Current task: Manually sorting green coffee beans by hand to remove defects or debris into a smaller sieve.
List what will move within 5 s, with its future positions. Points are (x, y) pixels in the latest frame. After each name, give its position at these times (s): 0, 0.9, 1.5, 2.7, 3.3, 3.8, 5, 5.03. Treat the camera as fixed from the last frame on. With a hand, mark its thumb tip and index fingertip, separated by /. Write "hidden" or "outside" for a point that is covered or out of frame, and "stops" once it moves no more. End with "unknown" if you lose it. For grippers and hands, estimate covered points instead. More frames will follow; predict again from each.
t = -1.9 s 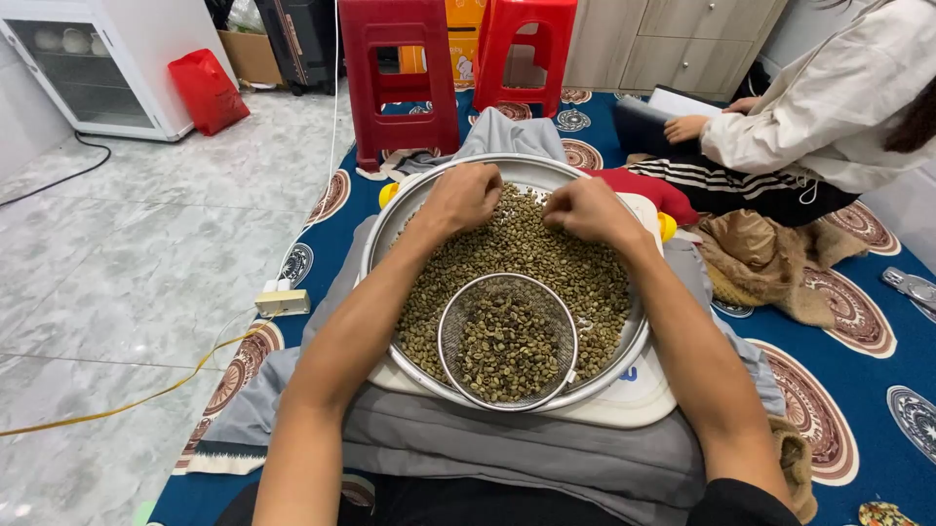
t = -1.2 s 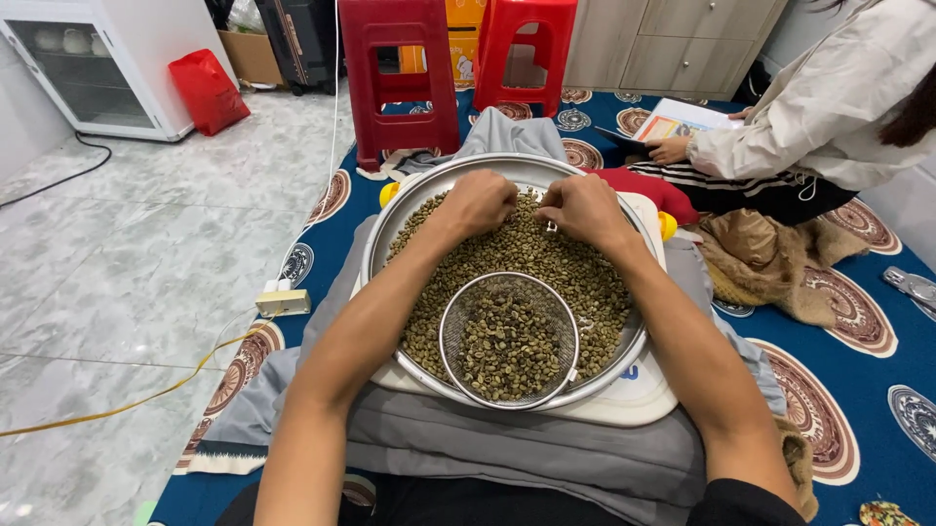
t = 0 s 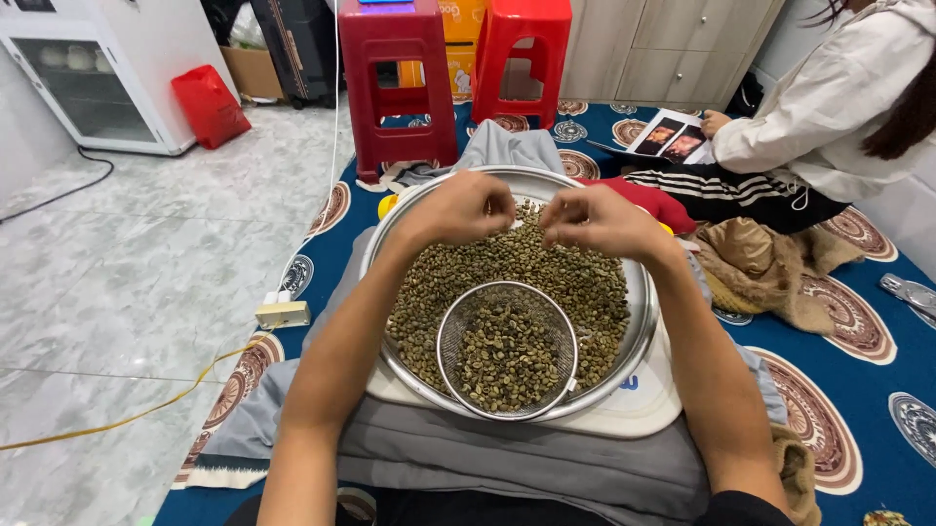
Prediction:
left hand: (501, 222)/(505, 222) (493, 214)/(489, 217) (504, 200)/(501, 208) (478, 228)/(476, 224) (499, 219)/(505, 221) (525, 233)/(523, 225) (488, 209)/(489, 210) (490, 208)/(491, 208)
right hand: (553, 239)/(543, 231) (531, 213)/(533, 210) (513, 224)/(517, 219) (539, 219)/(535, 215) (537, 222)/(539, 220) (551, 202)/(549, 198) (536, 219)/(529, 207) (536, 226)/(527, 215)

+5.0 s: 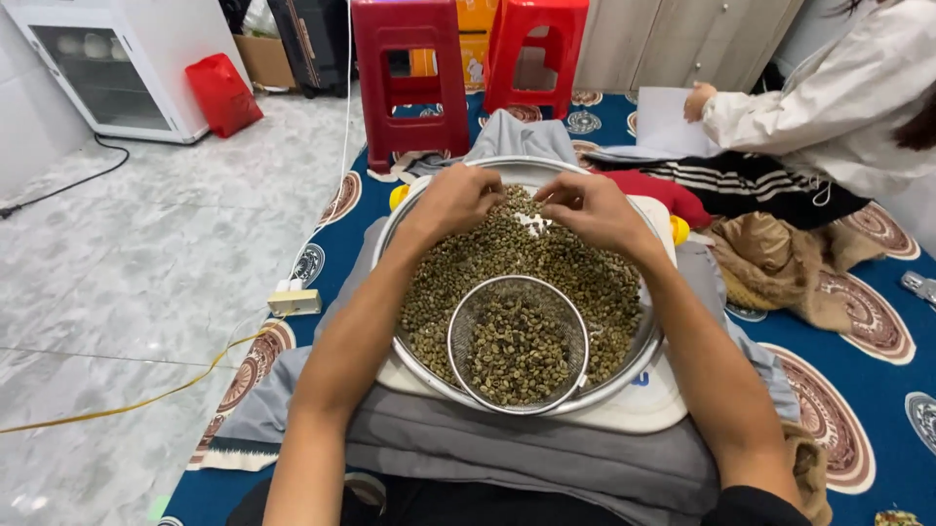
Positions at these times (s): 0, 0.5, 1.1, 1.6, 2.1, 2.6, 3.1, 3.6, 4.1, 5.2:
left hand: (499, 204)/(500, 204) (528, 249)/(532, 248) (518, 229)/(519, 226) (527, 249)/(530, 235) (504, 208)/(504, 206) (498, 211)/(501, 200) (492, 223)/(494, 224) (491, 204)/(493, 206) (494, 213)/(487, 215) (499, 248)/(517, 253)
right hand: (546, 223)/(537, 211) (552, 250)/(542, 230) (552, 214)/(556, 213) (539, 245)/(535, 215) (560, 219)/(565, 214) (557, 214)/(562, 212) (528, 302)/(515, 307) (510, 240)/(510, 236) (538, 217)/(531, 208) (545, 256)/(532, 258)

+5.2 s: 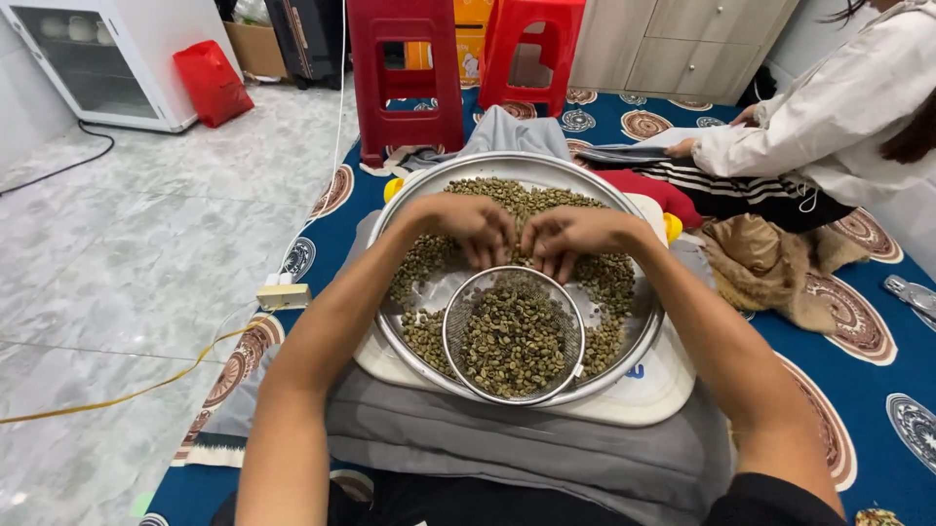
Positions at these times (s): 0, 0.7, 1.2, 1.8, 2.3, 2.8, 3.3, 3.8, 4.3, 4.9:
left hand: (495, 243)/(513, 249) (499, 228)/(500, 225) (485, 206)/(486, 204) (490, 204)/(497, 205) (495, 194)/(494, 194) (496, 211)/(498, 215) (481, 259)/(484, 245) (476, 207)/(482, 192) (486, 206)/(488, 202) (512, 299)/(510, 291)
right hand: (540, 252)/(527, 254) (536, 226)/(530, 214) (512, 220)/(513, 202) (537, 222)/(531, 217) (543, 212)/(539, 205) (532, 216)/(526, 213) (508, 241)/(512, 223) (541, 208)/(538, 198) (513, 220)/(518, 216) (548, 287)/(549, 284)

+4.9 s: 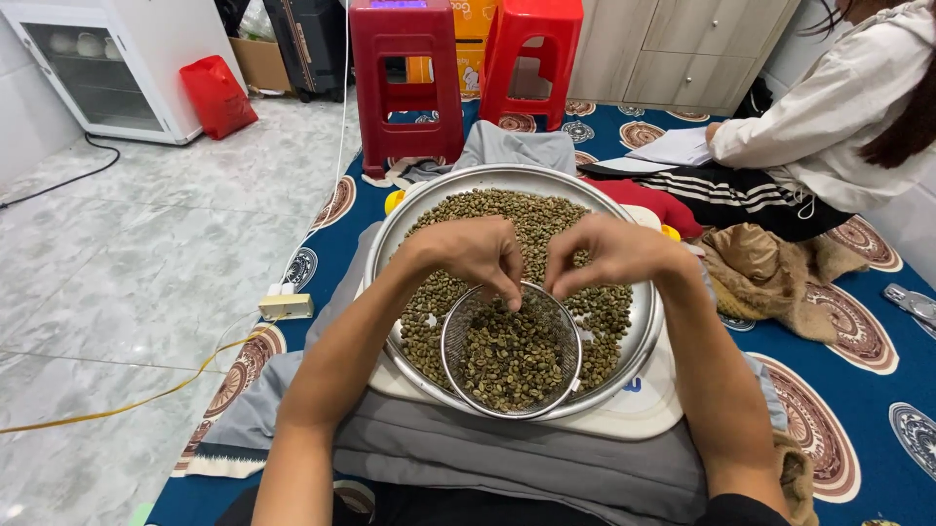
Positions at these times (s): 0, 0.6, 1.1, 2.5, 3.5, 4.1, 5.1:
pile of green coffee beans: (519, 245) (514, 257) (514, 254) (515, 264) (516, 255) stops
left hand: (515, 311)/(513, 302) (504, 249)/(503, 233) (503, 215)/(501, 209) (525, 264)/(525, 264) (498, 218)/(497, 216) (486, 209)/(493, 212) (492, 225)/(493, 221)
right hand: (551, 299)/(552, 296) (533, 237)/(527, 225) (542, 217)/(540, 209) (545, 267)/(546, 251) (548, 218)/(546, 208) (544, 211)/(538, 209) (542, 226)/(540, 223)

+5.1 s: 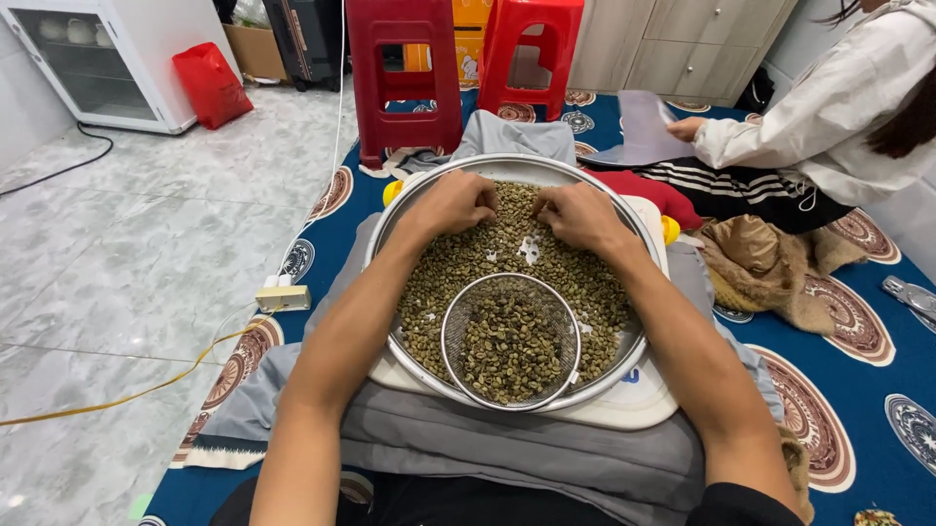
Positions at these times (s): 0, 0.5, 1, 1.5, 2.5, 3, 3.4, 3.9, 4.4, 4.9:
pile of green coffee beans: (512, 245) (512, 246) (523, 247) (520, 257) (540, 232) (540, 248) (539, 247) (535, 259) (525, 235) (522, 255)
left hand: (490, 216)/(491, 212) (488, 212)/(492, 211) (509, 242)/(511, 239) (517, 245)/(518, 243) (559, 279)/(576, 260) (513, 218)/(515, 220) (513, 221)/(514, 220) (558, 237)/(566, 238) (612, 302)/(625, 298) (527, 237)/(533, 237)
right hand: (541, 217)/(539, 214) (542, 219)/(539, 211) (538, 257)/(539, 255) (548, 240)/(549, 241) (601, 310)/(591, 263) (608, 295)/(599, 282) (609, 300)/(604, 301) (624, 262)/(625, 261) (600, 304)/(590, 302) (580, 280)/(578, 267)

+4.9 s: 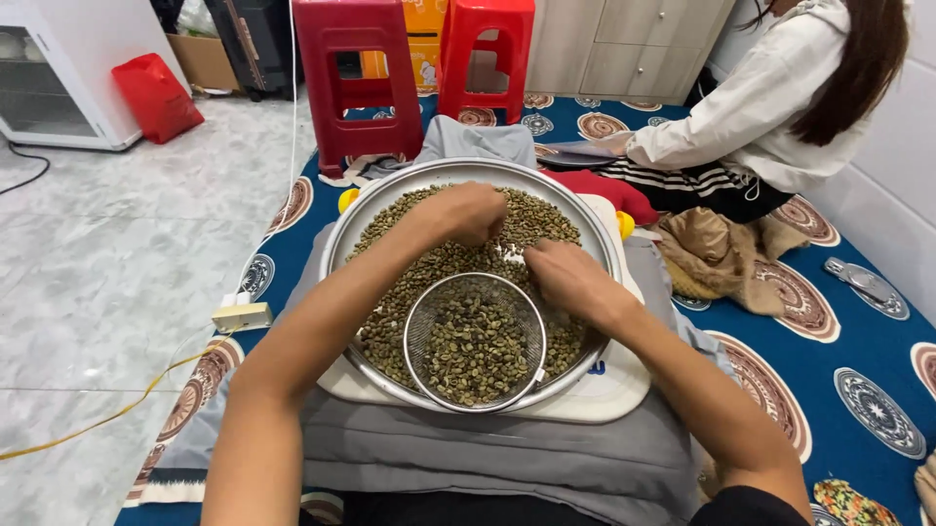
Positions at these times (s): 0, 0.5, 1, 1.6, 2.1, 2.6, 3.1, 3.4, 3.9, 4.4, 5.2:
left hand: (484, 237)/(490, 237) (459, 242)/(465, 236) (459, 214)/(462, 209) (433, 235)/(435, 232) (430, 214)/(431, 212) (449, 216)/(443, 214) (482, 217)/(486, 214) (486, 236)/(486, 234) (487, 221)/(484, 219) (475, 256)/(465, 215) (456, 207)/(467, 202)
right hand: (538, 275)/(536, 262) (487, 243)/(485, 223) (503, 220)/(504, 216) (499, 237)/(496, 228) (503, 221)/(504, 217) (503, 225)/(503, 221) (490, 270)/(484, 259) (493, 206)/(491, 200) (472, 224)/(479, 210) (506, 212)/(508, 204) (480, 224)/(482, 220)

